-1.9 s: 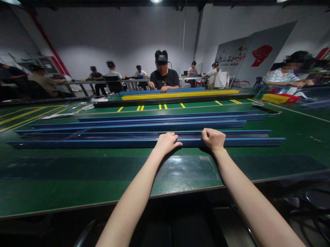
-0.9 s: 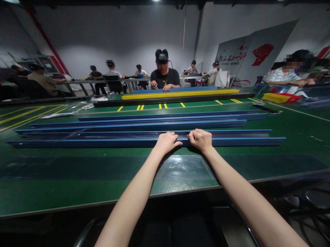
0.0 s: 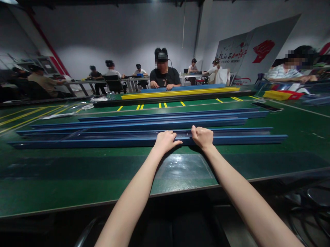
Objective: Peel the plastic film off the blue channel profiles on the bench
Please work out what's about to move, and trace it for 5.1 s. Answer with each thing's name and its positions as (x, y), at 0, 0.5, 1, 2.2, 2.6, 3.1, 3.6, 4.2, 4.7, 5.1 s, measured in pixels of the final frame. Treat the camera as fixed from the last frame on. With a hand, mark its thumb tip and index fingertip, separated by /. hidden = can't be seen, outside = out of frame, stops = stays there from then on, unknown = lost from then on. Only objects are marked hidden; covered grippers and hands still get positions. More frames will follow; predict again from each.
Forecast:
long blue channel profile: (149, 140) (157, 139) (156, 139) (156, 139) (156, 139) (158, 138) stops
right hand: (193, 127)/(194, 135) (204, 125)/(204, 131) (203, 127)/(204, 134) (191, 132)/(193, 138) stops

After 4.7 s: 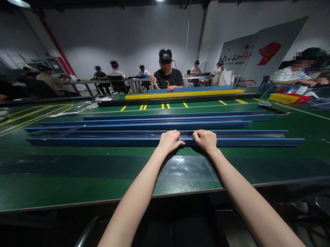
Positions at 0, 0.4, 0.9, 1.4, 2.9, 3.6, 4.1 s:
long blue channel profile: (163, 140) (163, 140) (164, 140) (167, 139) (173, 140) (178, 140) (180, 140)
right hand: (195, 132)/(196, 138) (195, 132)/(197, 138) (191, 131)/(193, 137) (197, 129)/(199, 135) (194, 131)/(196, 137) (200, 130)/(201, 136) (204, 130)/(205, 136)

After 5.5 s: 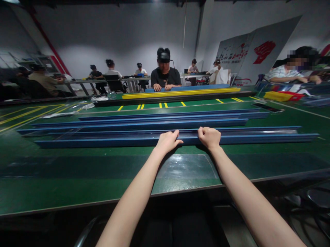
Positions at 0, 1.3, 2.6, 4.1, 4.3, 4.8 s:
long blue channel profile: (175, 139) (176, 139) (180, 139) (189, 138) stops
right hand: (201, 128)/(201, 134) (194, 132)/(197, 138) (186, 131)/(189, 135) (203, 128)/(204, 134) (202, 128)/(204, 135) (190, 131)/(193, 136)

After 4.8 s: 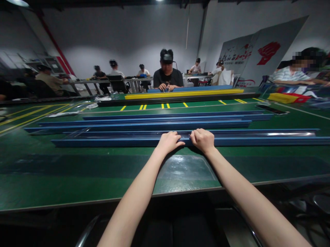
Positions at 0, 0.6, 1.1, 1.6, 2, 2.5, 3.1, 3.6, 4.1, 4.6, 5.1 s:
right hand: (192, 132)/(195, 137) (192, 131)/(194, 137) (203, 130)/(204, 135) (203, 130)/(204, 136) (202, 130)/(203, 136) (202, 130)/(203, 136) (200, 131)/(202, 137) (193, 135)/(195, 140) (194, 134)/(197, 139) (194, 134)/(197, 140) (190, 132)/(191, 137)

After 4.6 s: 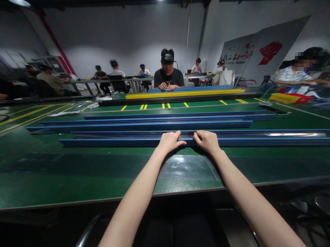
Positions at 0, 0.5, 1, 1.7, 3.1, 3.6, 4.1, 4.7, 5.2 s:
left hand: (186, 143)/(179, 139) (186, 143)/(178, 139) (185, 143)/(179, 139) (185, 144)/(178, 141) (185, 144)/(179, 141) (180, 145)/(177, 142) (174, 146)/(170, 140) stops
right hand: (195, 134)/(198, 140) (190, 132)/(192, 138) (190, 133)/(192, 138) (193, 131)/(194, 137) (204, 130)/(205, 137) (201, 131)/(203, 138) (188, 131)/(192, 138) (184, 129)/(187, 137) (184, 133)/(185, 137)

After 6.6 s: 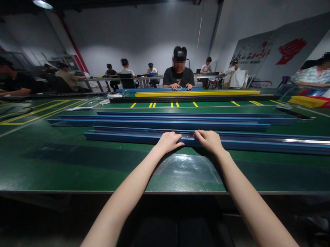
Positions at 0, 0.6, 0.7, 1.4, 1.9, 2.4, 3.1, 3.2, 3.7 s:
right hand: (195, 132)/(195, 137) (198, 131)/(199, 137) (197, 132)/(199, 137) (198, 134)/(198, 138) (194, 133)/(196, 138) (194, 133)/(196, 138) (188, 133)/(190, 138) stops

